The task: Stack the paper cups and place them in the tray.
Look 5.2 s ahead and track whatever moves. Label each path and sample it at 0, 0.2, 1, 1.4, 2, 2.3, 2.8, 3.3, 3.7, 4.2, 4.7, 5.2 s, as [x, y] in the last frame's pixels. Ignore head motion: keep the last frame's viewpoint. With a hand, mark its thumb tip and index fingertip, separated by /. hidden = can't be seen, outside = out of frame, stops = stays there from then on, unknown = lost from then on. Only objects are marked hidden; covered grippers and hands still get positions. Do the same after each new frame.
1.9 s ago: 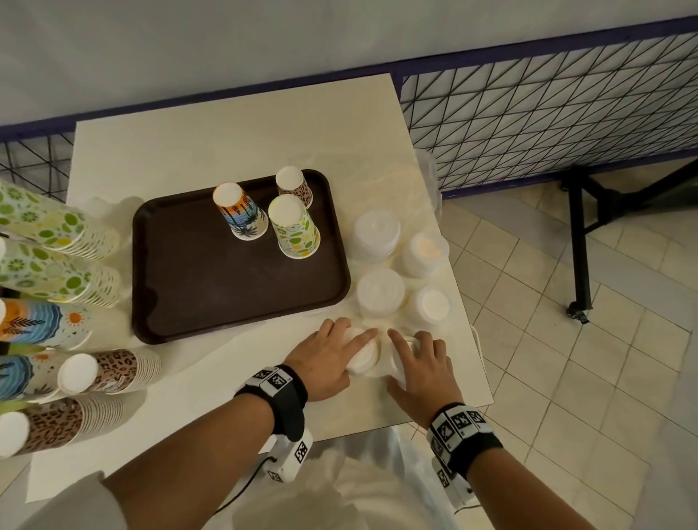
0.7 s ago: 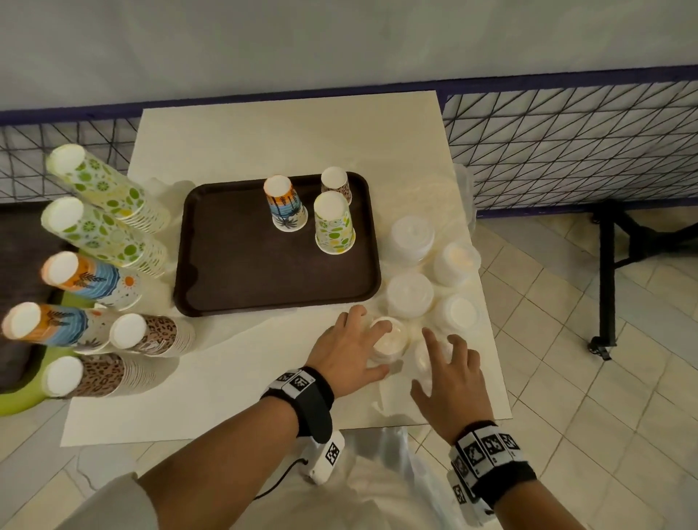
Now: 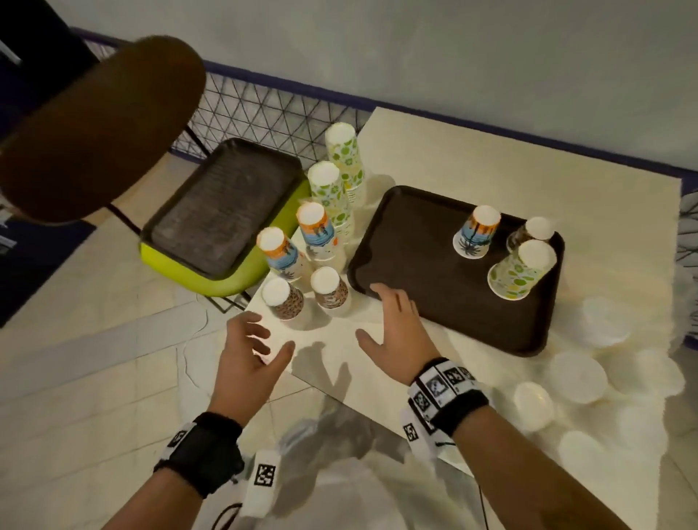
leopard-print paper cup stack: [332, 292] [332, 292] [325, 295] [328, 288] [389, 239] [562, 186] [597, 193] [532, 218] [533, 231] stops
leopard-print paper cup stack: [285, 302] [285, 302] [290, 306] [285, 304] [316, 254] [398, 223] [489, 193] [482, 193] [492, 192] [530, 182] [531, 184] [547, 190]
left hand: [292, 346]/[261, 321] [289, 325]/[251, 298] [307, 317]/[288, 285] [298, 320]/[281, 286] [329, 288]/[318, 244] [413, 256]/[403, 214] [510, 226]/[494, 182] [509, 222]/[490, 182] [518, 221]/[498, 182] [539, 220]/[528, 171] [537, 231]/[521, 183] unknown
right hand: [359, 332]/[373, 285] [323, 318]/[342, 272] [311, 309]/[330, 273] [310, 302]/[333, 268] [362, 253]/[397, 224] [529, 192]/[572, 162] [579, 203]/[618, 179] [528, 227]/[550, 199] [544, 219]/[570, 194] [535, 192]/[545, 162] [519, 205]/[537, 169] unknown

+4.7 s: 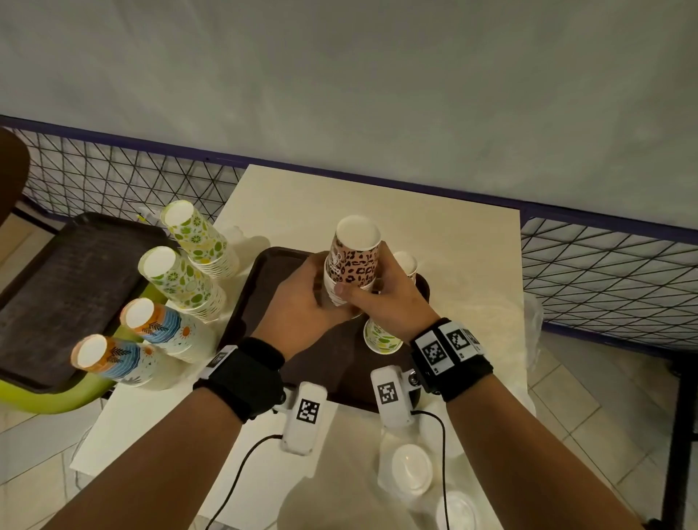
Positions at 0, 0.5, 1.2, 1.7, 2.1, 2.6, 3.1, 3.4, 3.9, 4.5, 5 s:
leopard-print paper cup stack: [352, 259] [379, 257] [407, 254] stops
beach-print paper cup stack: [166, 327] [166, 327] [166, 327] [166, 327] [174, 328] [183, 330] [165, 328] [172, 330] [206, 332] [341, 248] [347, 271]
beach-print paper cup stack: [120, 360] [120, 360] [120, 360] [120, 360] [120, 360] [117, 362] [141, 361] [140, 359] [126, 365] [173, 331] [218, 309]

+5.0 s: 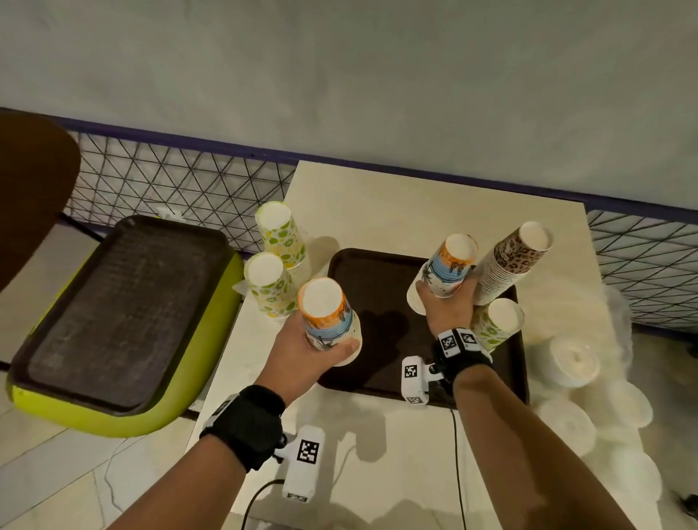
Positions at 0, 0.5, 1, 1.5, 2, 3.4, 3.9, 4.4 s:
beach-print paper cup stack: [445, 271] [431, 281] stops
beach-print paper cup stack: [328, 317] [344, 306] [377, 300] [394, 285] [492, 207] [457, 241] stops
left hand: [352, 345]/[332, 308] [370, 332]/[354, 297] [402, 326]/[388, 288] [393, 328]/[383, 284] unknown
right hand: [421, 286]/[463, 264] [424, 312]/[467, 290] [367, 351]/[399, 290] [376, 326]/[407, 277] [458, 238]/[518, 202] unknown

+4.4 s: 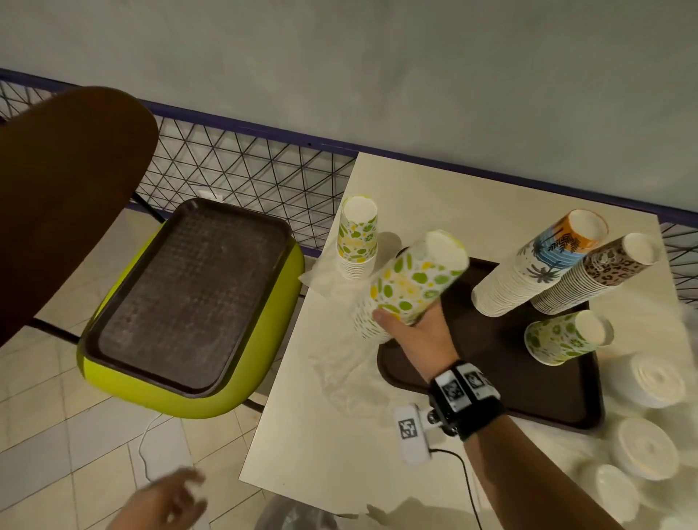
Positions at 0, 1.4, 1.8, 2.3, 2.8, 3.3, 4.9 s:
green citrus-print paper cup stack: hidden [477, 328] [513, 343] outside [593, 318] [568, 323] [553, 338]
green citrus-print paper cup stack: [358, 234] [369, 237] [373, 261] [434, 316] [467, 320] [518, 329] outside

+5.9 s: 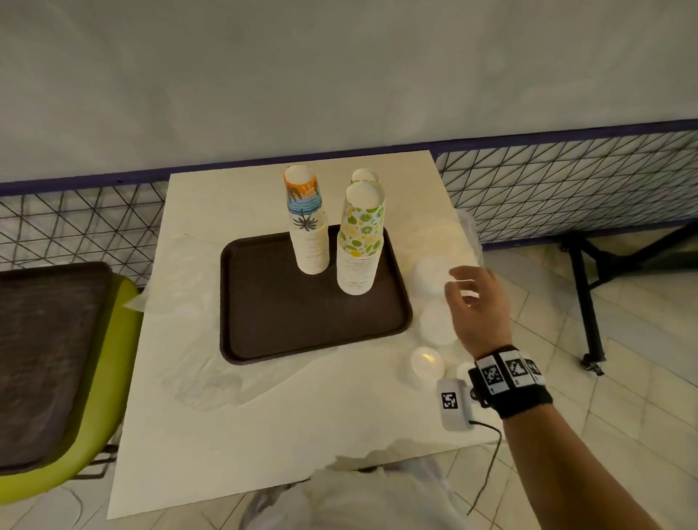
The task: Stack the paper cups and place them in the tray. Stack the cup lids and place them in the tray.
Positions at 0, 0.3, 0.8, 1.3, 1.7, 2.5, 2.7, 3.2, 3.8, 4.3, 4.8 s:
stack of small white cup lids: [425, 365] [425, 365] [425, 365] [433, 364] [434, 368] [430, 371] [428, 373] [419, 372] [400, 365] [294, 318] [281, 318]
stack of small white cup lids: hidden [469, 380] [469, 380] [462, 387] [457, 384] [453, 388] [454, 388] [455, 389] [449, 378] [360, 338] [325, 318]

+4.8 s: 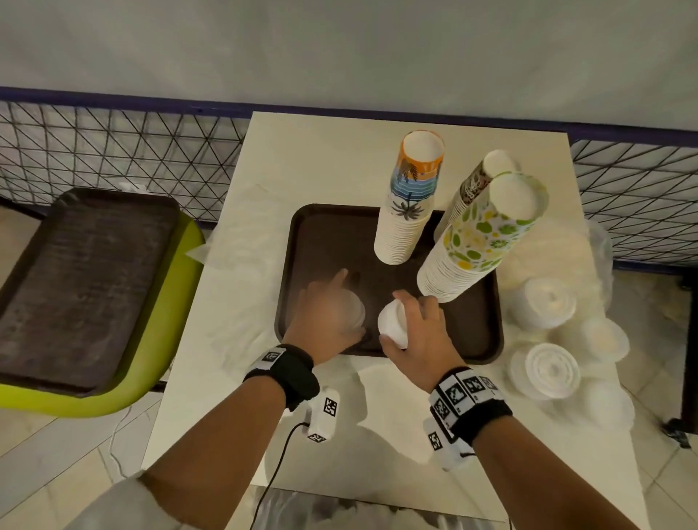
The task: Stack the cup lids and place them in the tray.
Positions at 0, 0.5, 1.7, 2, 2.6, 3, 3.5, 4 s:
stack of small white cup lids: [396, 322] [336, 303] [343, 309] stops
left hand: [362, 330]/[341, 271] [319, 292]/[327, 280] [336, 306]/[331, 293] [341, 308]/[332, 295] [342, 302]/[325, 287] [336, 300]/[331, 293] [329, 300]/[328, 293] [322, 300]/[310, 292]
right hand: [383, 339]/[397, 293] [330, 325]/[328, 277] [351, 316]/[347, 312] [355, 316]/[356, 308] [360, 311]/[363, 296] [359, 306]/[360, 300] [352, 304]/[359, 298] [352, 306]/[359, 299]

